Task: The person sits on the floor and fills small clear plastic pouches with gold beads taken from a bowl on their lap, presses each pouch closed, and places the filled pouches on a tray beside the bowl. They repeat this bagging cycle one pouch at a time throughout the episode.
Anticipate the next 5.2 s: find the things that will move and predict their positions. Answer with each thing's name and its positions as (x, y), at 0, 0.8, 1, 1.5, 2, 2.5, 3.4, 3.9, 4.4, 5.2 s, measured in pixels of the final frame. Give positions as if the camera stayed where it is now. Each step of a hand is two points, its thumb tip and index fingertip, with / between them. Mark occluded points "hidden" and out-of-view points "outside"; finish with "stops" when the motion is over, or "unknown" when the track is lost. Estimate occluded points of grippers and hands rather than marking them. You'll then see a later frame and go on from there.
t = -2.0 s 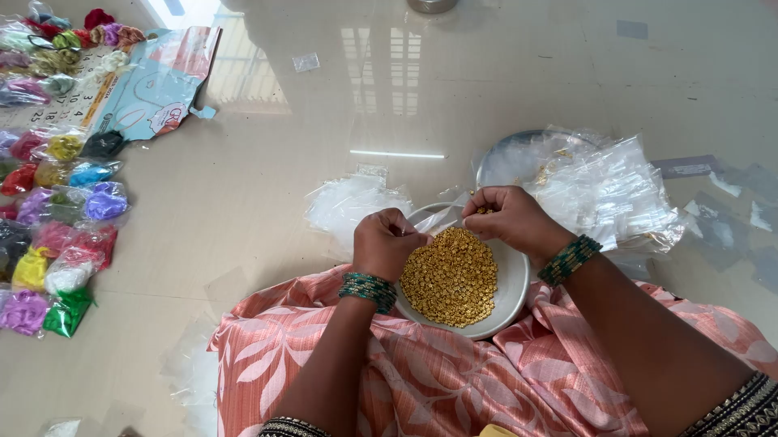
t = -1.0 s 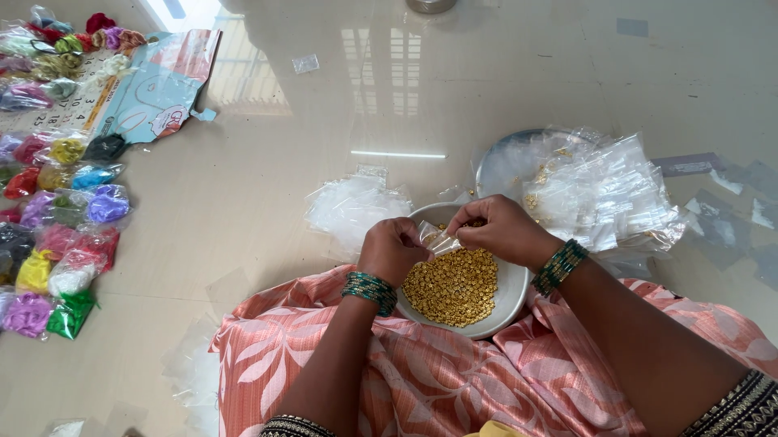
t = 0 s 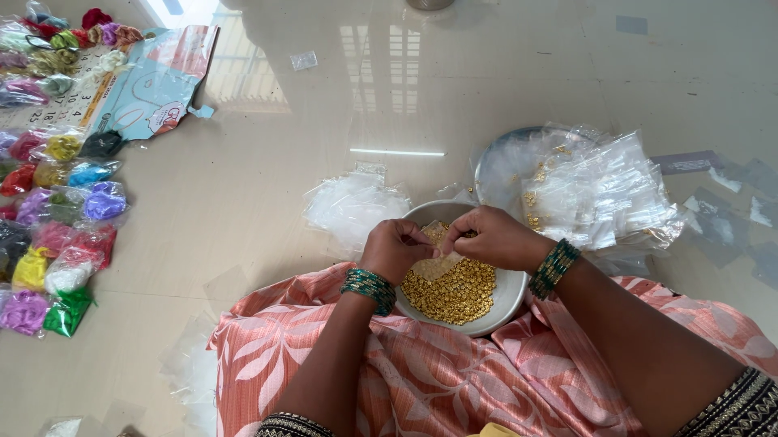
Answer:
small clear plastic pouch: (434, 256) (434, 264) (436, 261) (435, 259) (436, 258) (436, 259) (440, 256) (440, 241) stops
right hand: (458, 248)/(451, 254) (455, 257)/(451, 254) (455, 250)/(451, 249) (462, 245)/(451, 251) (460, 236)/(453, 229) (460, 235)/(453, 227) (455, 236)/(453, 225) (459, 233)/(457, 225) (465, 220)/(461, 217) (465, 215)/(464, 209)

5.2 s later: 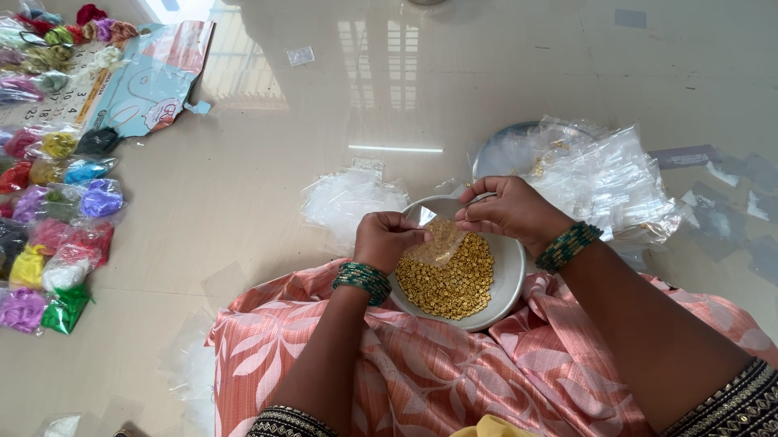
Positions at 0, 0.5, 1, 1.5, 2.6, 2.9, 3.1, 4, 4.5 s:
small clear plastic pouch: (436, 235) (437, 238) (437, 247) (437, 247) (440, 237) (433, 233) (434, 236) (526, 165) (552, 190)
left hand: (428, 236)/(422, 235) (424, 225)/(418, 232) (430, 234)/(429, 229) (431, 234)/(431, 230) (424, 222)/(421, 220) stops
right hand: (464, 211)/(464, 205) (462, 219)/(458, 217) (465, 222)/(463, 219) (463, 228)/(461, 219) (465, 215)/(463, 209) (451, 207)/(449, 212) (451, 220)/(447, 220) (546, 158)/(553, 148) (557, 174)/(551, 173)

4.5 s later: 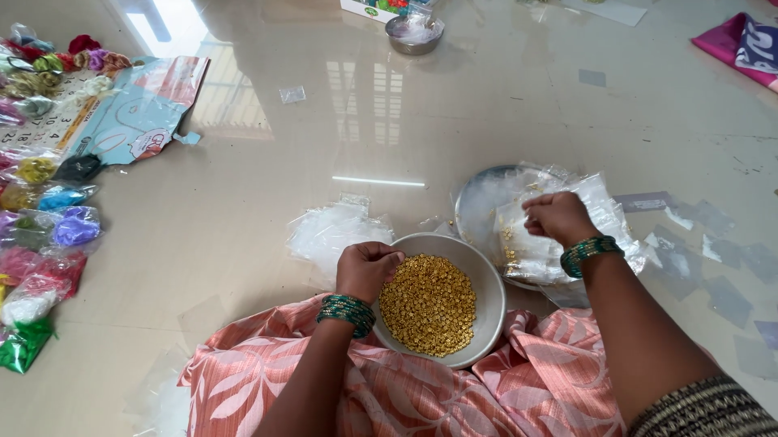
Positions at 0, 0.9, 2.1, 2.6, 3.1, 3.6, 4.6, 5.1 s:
small clear plastic pouch: hidden hidden (379, 233) (415, 242) (414, 245) (400, 235) (406, 242) (407, 251)
left hand: (401, 254)/(401, 256) (325, 250)/(335, 243) (368, 233)/(369, 235) (408, 262)/(395, 262) (399, 255)/(399, 244) (398, 245)/(376, 257) (389, 248)/(379, 249) (390, 257)/(381, 254)
right hand: (529, 209)/(523, 208) (514, 208)/(515, 205) (478, 218)/(471, 212) (431, 242)/(419, 219) (437, 233)/(430, 232) (416, 318)/(424, 299) (426, 279)/(430, 281) (429, 247)/(421, 246)

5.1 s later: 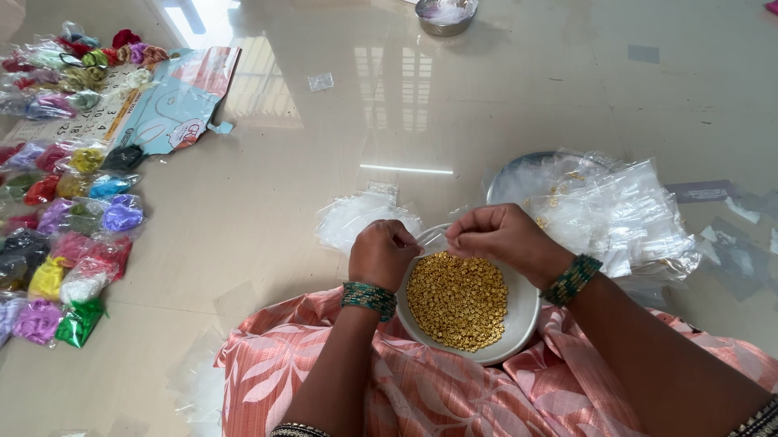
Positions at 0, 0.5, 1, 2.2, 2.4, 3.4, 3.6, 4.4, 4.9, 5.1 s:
small clear plastic pouch: (435, 244) (441, 247) (431, 260) (433, 264) (432, 262) (430, 263) (427, 266) (424, 257) stops
left hand: (418, 250)/(409, 247) (424, 259)/(420, 255) (425, 245)/(417, 244) (427, 239)/(430, 240) (427, 237)/(428, 236) (427, 234)/(430, 236) (427, 236)/(430, 239) (418, 226)/(423, 229) (419, 222)/(426, 225) (420, 222)/(428, 225)
right hand: (458, 240)/(450, 239) (457, 234)/(450, 230) (452, 247)/(453, 241) (454, 243)/(441, 251) (453, 241)/(439, 249) (449, 248)/(437, 252) (448, 256)/(434, 256) (451, 242)/(438, 244) (456, 240)/(443, 243) (454, 247)/(440, 250)

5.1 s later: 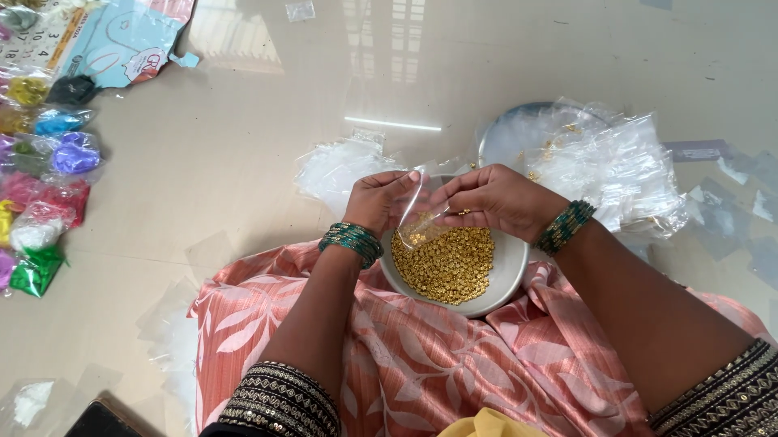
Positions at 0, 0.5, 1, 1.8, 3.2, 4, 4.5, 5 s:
small clear plastic pouch: (423, 211) (426, 207) (422, 195) (572, 185) hidden hidden hidden hidden
small clear plastic pouch: hidden hidden hidden hidden (390, 219) (370, 206) (402, 215) (444, 202)
pinch of gold beads: hidden hidden hidden hidden hidden hidden (463, 232) (483, 223)
left hand: (414, 174)/(422, 178) (411, 173)/(415, 178) (405, 169)/(414, 168) (330, 161)/(333, 161) (391, 193)/(378, 198) (379, 185)/(378, 183) (392, 185)/(384, 201) (398, 187)/(392, 183)
right hand: (449, 201)/(434, 203) (460, 190)/(449, 188) (447, 207)/(444, 197) (592, 166)/(602, 170) (439, 262)/(441, 239) (437, 245)/(438, 248) (437, 214)/(428, 219) (457, 193)/(462, 212)

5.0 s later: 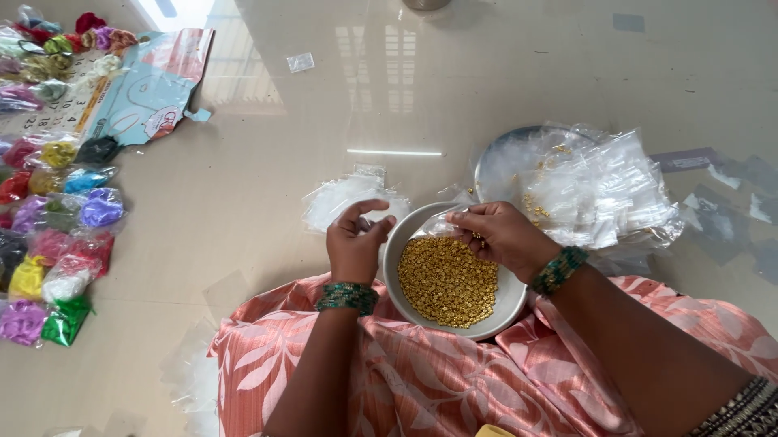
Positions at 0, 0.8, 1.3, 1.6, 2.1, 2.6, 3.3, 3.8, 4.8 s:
small clear plastic pouch: (439, 225) (432, 235) (430, 235) (422, 237) (430, 235) (433, 237) (454, 238) (561, 193) (552, 191)
small clear plastic pouch: hidden hidden hidden hidden hidden hidden hidden (420, 241) (431, 263)
pinch of gold beads: (479, 242) (460, 229) (447, 222) (445, 228) (441, 239) (442, 244) (455, 246) (552, 185) (546, 186)
left hand: (394, 214)/(388, 210) (424, 243)/(410, 242) (422, 247)/(408, 244) (419, 240)/(410, 239) (410, 226)/(407, 229) (412, 230)/(411, 229) (423, 244)/(421, 241) (390, 226)/(404, 222) (409, 246)/(407, 234)
right hand: (451, 216)/(457, 233) (476, 243)/(470, 243) (458, 225)/(441, 214) (464, 210)/(452, 207) (472, 228)/(458, 223) (463, 237)/(447, 215) (464, 216)/(458, 215) (581, 179)/(579, 176) (441, 252)/(435, 251)

